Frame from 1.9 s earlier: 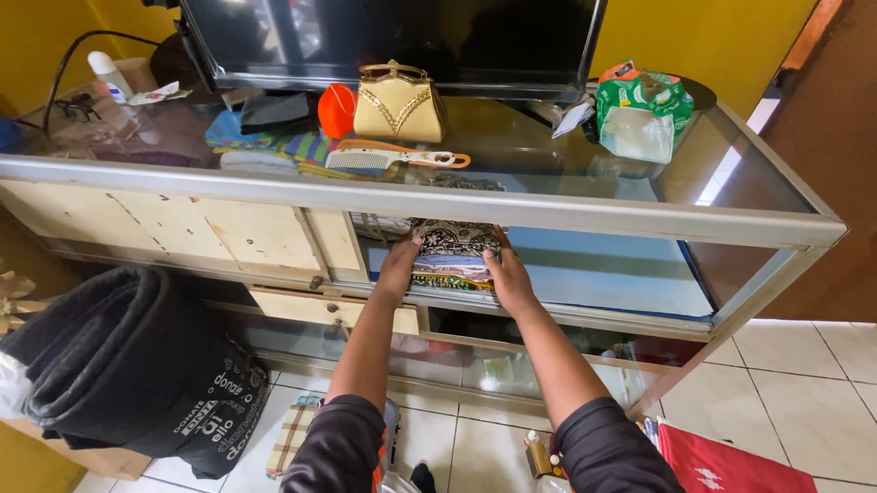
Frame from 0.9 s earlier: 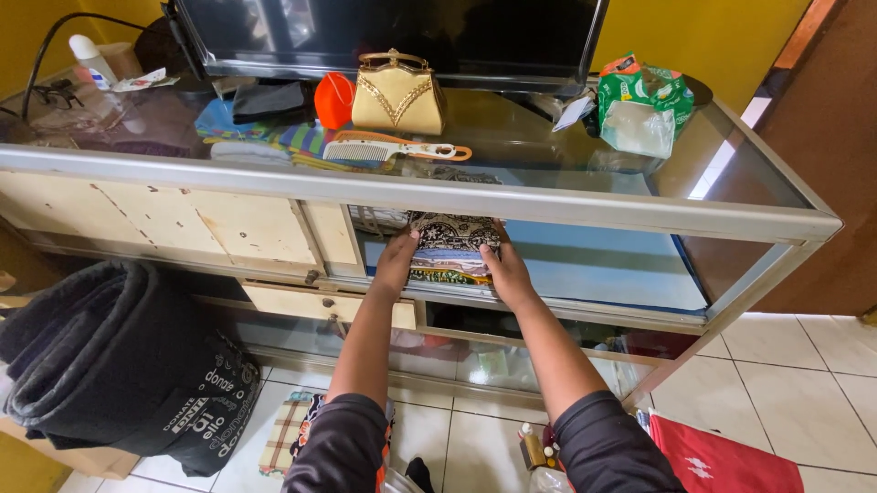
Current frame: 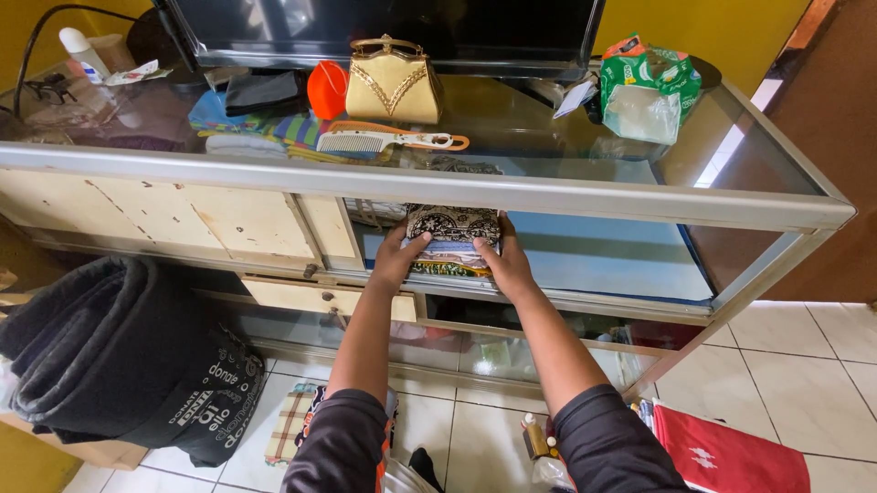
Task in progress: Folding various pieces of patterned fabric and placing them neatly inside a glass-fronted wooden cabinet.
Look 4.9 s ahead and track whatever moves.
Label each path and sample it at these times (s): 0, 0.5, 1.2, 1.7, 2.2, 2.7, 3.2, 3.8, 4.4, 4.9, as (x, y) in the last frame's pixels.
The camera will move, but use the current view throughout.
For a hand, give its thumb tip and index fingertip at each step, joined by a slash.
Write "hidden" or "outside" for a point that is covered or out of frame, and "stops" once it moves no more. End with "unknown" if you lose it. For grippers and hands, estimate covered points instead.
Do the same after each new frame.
light blue folded cloth: (391, 403) (391, 403) (391, 403) (391, 403) (391, 403) (295, 422) (304, 415) (296, 433) outside outside
left hand: (432, 230)/(407, 223) (430, 227)/(409, 226) (394, 336)/(392, 316) (303, 475)/(288, 457) (312, 481)/(300, 469) (341, 480)/(322, 461) (359, 459)/(352, 464) (366, 440)/(372, 422) (408, 431)/(421, 412) (434, 431)/(458, 403)
right hand: (471, 236)/(499, 208) (470, 233)/(494, 211) (490, 277)/(500, 261) (448, 407)/(438, 374) (409, 430)/(415, 401) (384, 441)/(403, 425) (378, 437)/(398, 424) (403, 427)/(425, 421) (490, 465)/(478, 432) (563, 447)/(568, 393)

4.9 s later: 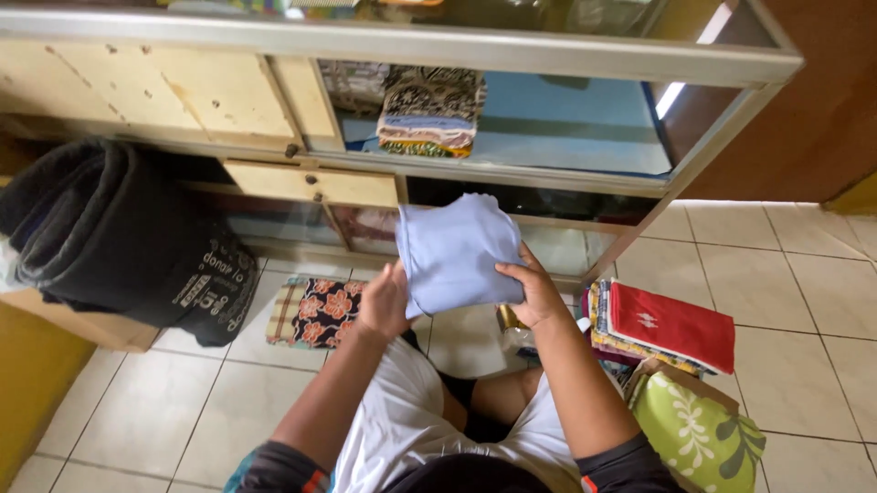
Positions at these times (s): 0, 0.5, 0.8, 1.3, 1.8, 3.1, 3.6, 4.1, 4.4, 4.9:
light blue folded cloth: (459, 255) (468, 215) (457, 131) (447, 86) (440, 57) (424, 63) (421, 46) stops
left hand: (391, 262)/(414, 247) (431, 229)/(425, 191) (419, 140)/(413, 106) (412, 102)/(400, 65) (401, 70)/(388, 47) (397, 66)/(394, 65) (393, 89)/(378, 67) (397, 94)/(378, 77) (398, 98)/(375, 65) (398, 103)/(397, 79)
right hand: (494, 267)/(504, 231) (498, 230)/(512, 194) (488, 145)/(508, 111) (484, 100)/(508, 76) (476, 82)/(490, 72) (456, 95)/(499, 66) (475, 91)/(501, 72) (448, 111)/(477, 78) (455, 117)/(478, 86) (461, 103)/(484, 87)

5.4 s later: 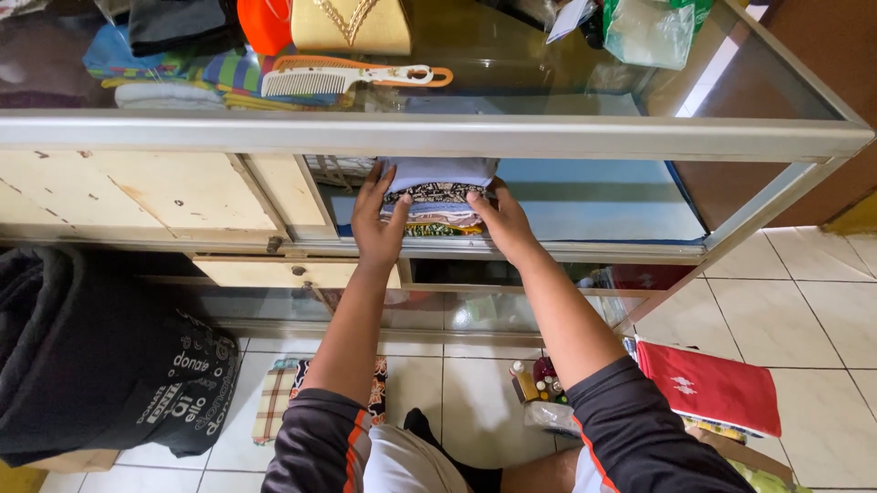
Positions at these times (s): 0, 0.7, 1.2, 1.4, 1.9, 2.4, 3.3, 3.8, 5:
left hand: (404, 195)/(391, 167) (396, 181)/(402, 171) (408, 192)/(405, 165) (395, 194)/(381, 161) (400, 185)/(372, 161) (404, 182)/(376, 167) (399, 182)/(377, 179) (375, 174)/(365, 181) (385, 176)/(367, 179)
right hand: (460, 188)/(483, 173) (461, 195)/(479, 178) (458, 190)/(487, 175) (459, 185)/(482, 173) (469, 175)/(479, 176) (463, 181)/(495, 156) (463, 193)/(475, 160) (472, 182)/(487, 159) (470, 181)/(482, 160)

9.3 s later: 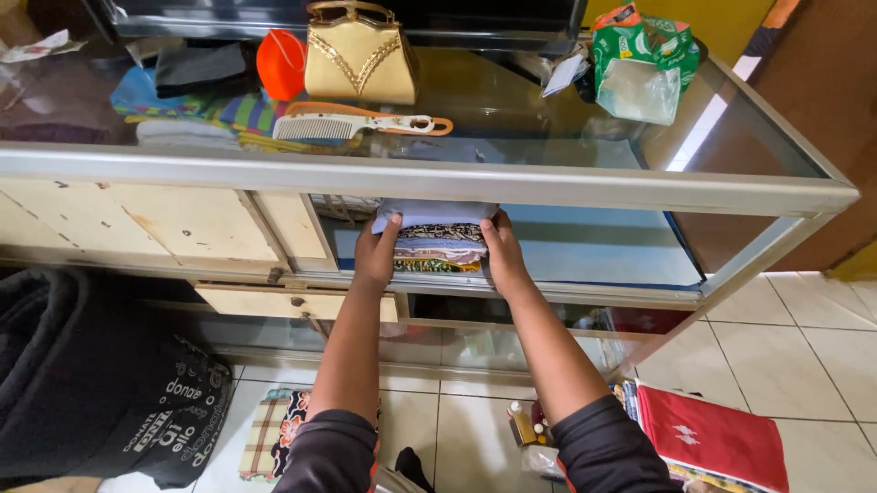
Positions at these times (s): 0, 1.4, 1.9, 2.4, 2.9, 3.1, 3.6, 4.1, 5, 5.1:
dark cloth with orange flowers: (329, 430) (329, 430) (329, 430) (329, 430) (329, 430) (329, 430) (331, 428) (336, 425) (419, 444) (436, 442)
left hand: (398, 212)/(381, 213) (377, 307)/(362, 270) (297, 420)/(287, 382) (240, 485)/(223, 446) outside/(252, 462) (285, 487)/(268, 459) (310, 445)/(277, 439) (314, 429)/(299, 429) (394, 449)/(386, 439) (398, 441)/(389, 428)
right hand: (477, 213)/(486, 201) (445, 266)/(459, 248) (449, 324)/(457, 283) (391, 404)/(370, 380) (373, 435)/(360, 402) (365, 436)/(354, 403) (355, 444)/(349, 412) (356, 435)/(353, 401) (441, 453)/(446, 401) (464, 452)/(461, 415)

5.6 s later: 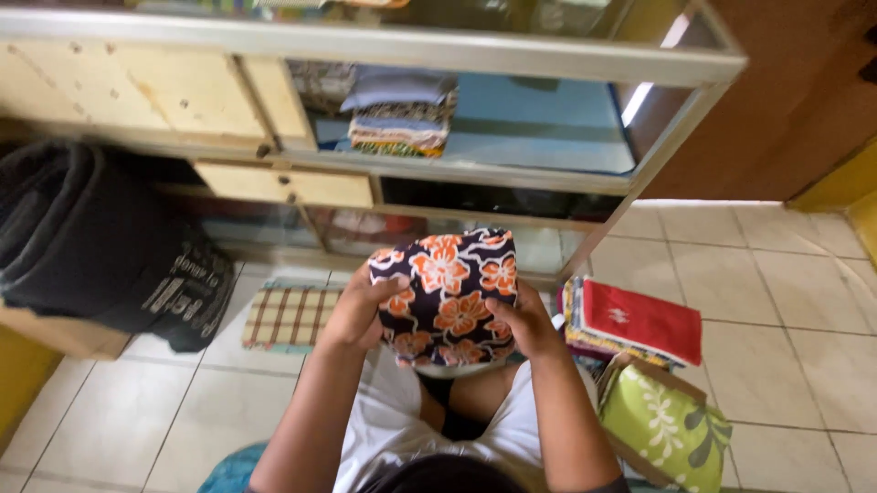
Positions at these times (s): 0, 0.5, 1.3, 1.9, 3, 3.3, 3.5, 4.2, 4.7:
dark cloth with orange flowers: (445, 297) (489, 280) (484, 262) (461, 245) (474, 279) (468, 277) (457, 272) (461, 278) (462, 286)
left hand: (418, 283)/(410, 254) (418, 255)/(470, 263) (470, 245)/(484, 253) (480, 265)/(466, 234) (426, 250)/(449, 258) (431, 257)/(459, 261) (429, 251)/(458, 255) (441, 265)/(466, 270) (444, 272)/(465, 278)
right hand: (475, 303)/(469, 281) (531, 269)/(524, 250) (528, 260)/(566, 230) (437, 280)/(467, 214) (486, 281)/(492, 260) (486, 275)/(492, 242) (492, 259)/(519, 234) (493, 258)/(495, 251) (509, 251)/(507, 249)

